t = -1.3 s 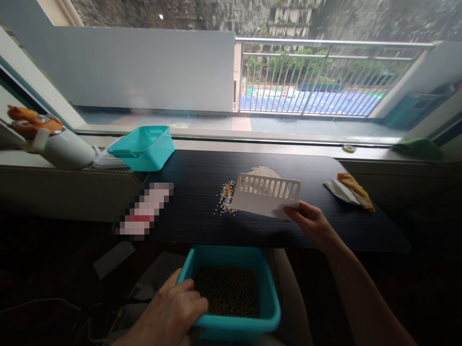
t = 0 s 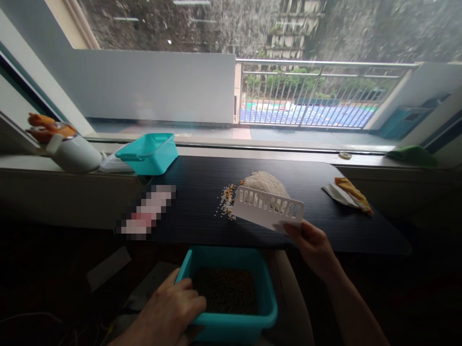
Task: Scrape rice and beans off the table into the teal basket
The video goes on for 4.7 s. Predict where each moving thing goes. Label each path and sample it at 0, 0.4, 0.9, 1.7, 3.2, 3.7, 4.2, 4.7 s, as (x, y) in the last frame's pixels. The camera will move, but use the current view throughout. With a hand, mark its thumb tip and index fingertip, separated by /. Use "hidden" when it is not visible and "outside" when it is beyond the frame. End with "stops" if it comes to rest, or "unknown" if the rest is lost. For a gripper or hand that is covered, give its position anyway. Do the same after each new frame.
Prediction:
white slotted plastic scraper: (268, 210) (262, 207) (258, 207) (233, 238) (260, 191) (260, 197) (261, 198) (263, 201)
teal basket with beans: (227, 291) (226, 291) (223, 288) (206, 286) (220, 284) stops
left hand: (189, 326)/(188, 329) (190, 323)/(191, 326) (184, 323)/(189, 326) (169, 320)/(173, 323) (184, 310)/(190, 315) stops
right hand: (285, 225)/(278, 218) (280, 221)/(274, 216) (277, 221)/(271, 217) (255, 248)/(246, 245) (273, 207)/(268, 206) (275, 212)/(270, 209) (276, 215)/(271, 211) (277, 219)/(273, 215)

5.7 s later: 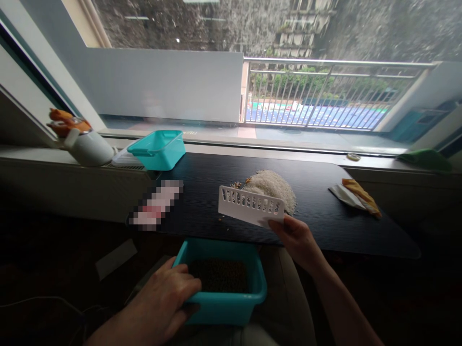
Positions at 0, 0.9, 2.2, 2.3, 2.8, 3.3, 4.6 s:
white slotted plastic scraper: (250, 207) (266, 195) (259, 208) (255, 208) (256, 231) (263, 208) (257, 190)
right hand: (269, 222)/(263, 218) (279, 214)/(275, 213) (276, 228)/(270, 223) (273, 227)/(267, 222) (276, 248)/(267, 240) (275, 229)/(271, 225) (273, 205)/(268, 204)

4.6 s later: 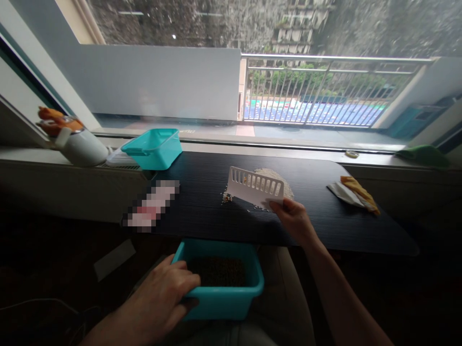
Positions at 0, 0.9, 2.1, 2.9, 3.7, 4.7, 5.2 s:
white slotted plastic scraper: (255, 188) (261, 196) (256, 197) (261, 186) (262, 205) (258, 189) (242, 211)
left hand: (187, 299)/(188, 305) (188, 300)/(189, 306) (187, 297)/(191, 303) (189, 296)/(191, 302) (189, 299)/(191, 304) (187, 297)/(191, 304) (175, 302)/(179, 306)
right hand: (271, 204)/(267, 203) (277, 211)/(272, 208) (264, 218)/(260, 217) (271, 203)/(270, 206) (279, 225)/(274, 219) (271, 205)/(268, 208) (261, 222)/(255, 220)

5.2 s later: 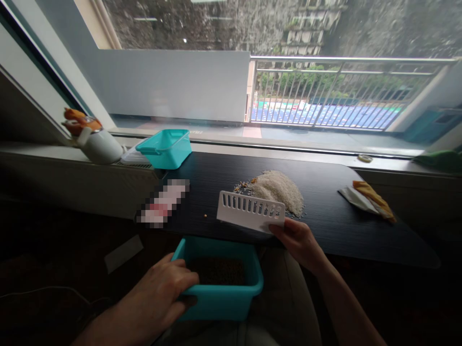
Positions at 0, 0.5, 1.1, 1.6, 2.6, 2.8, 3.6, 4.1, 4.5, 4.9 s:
white slotted plastic scraper: (250, 211) (194, 227) (259, 182) (261, 187) (239, 206) (243, 225) (267, 185) (267, 188) (248, 213) (275, 171)
teal basket with beans: (217, 276) (180, 275) (216, 276) (221, 276) (221, 278) (220, 278) (224, 275) stops
left hand: (184, 297)/(188, 302) (142, 303)/(156, 302) (182, 297)/(188, 300) (188, 294)/(194, 300) (186, 297)/(192, 302) (187, 296)/(193, 299) (192, 294)/(196, 300) (192, 295)/(195, 300) (192, 295)/(198, 299) (193, 294)/(201, 297)
right hand: (270, 224)/(264, 222) (223, 229)/(216, 232) (272, 195)/(269, 193) (277, 200)/(273, 199) (260, 216)/(255, 216) (267, 229)/(260, 228) (281, 195)/(277, 193) (283, 201)/(279, 199) (271, 225)/(264, 223) (287, 185)/(284, 183)

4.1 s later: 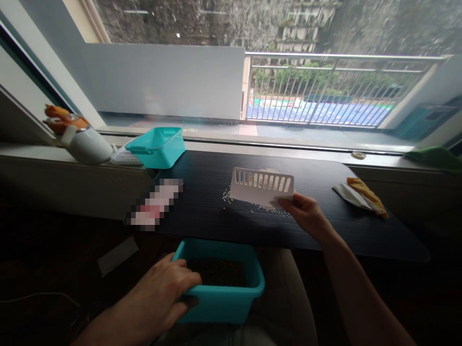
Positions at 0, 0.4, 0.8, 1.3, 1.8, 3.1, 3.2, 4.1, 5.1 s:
white slotted plastic scraper: (262, 187) (243, 213) (270, 170) (272, 147) (262, 155) (243, 187) (244, 191) (286, 185) (276, 190)
teal basket with beans: (219, 279) (219, 279) (220, 278) (222, 278) (223, 278) (223, 278) (224, 279) (239, 284) (239, 284)
pile of rice and beans: (267, 191) (269, 191) (269, 191) (269, 191) (269, 191) (264, 188) (265, 188) (268, 202) (266, 201)
left hand: (185, 300)/(189, 305) (186, 300)/(192, 303) (187, 298)/(195, 301) (186, 297)/(197, 300) (187, 297)/(197, 300) (189, 298)/(198, 301) (189, 297)/(199, 300) (203, 302)/(210, 305) (200, 303)/(212, 306)
right hand: (278, 200)/(274, 198) (266, 225)/(259, 222) (282, 184)/(279, 182) (288, 154)/(285, 155) (276, 154)/(273, 160) (259, 191)/(255, 196) (261, 196)/(257, 202) (304, 199)/(299, 201) (295, 199)/(289, 197)

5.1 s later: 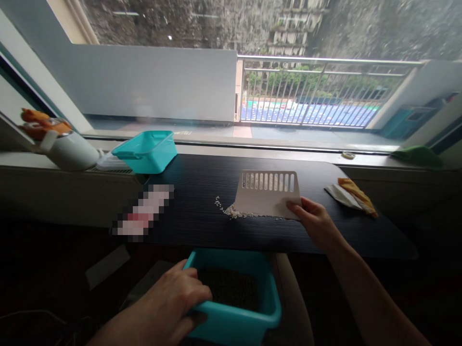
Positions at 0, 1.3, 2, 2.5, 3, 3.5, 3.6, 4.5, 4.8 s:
white slotted plastic scraper: (268, 193) (262, 198) (271, 189) (267, 194) (262, 200) (276, 187) (276, 185) (268, 192) (272, 193)
pile of rice and beans: (258, 205) (257, 193) (257, 207) (257, 205) (259, 194) (257, 206) stops
right hand: (286, 203)/(282, 200) (283, 206)/(279, 202) (288, 201)/(285, 198) (286, 202)/(282, 199) (284, 209)/(278, 205) (294, 199)/(291, 197) (290, 194)/(288, 192) (286, 199)/(283, 195) (289, 200)/(287, 196)

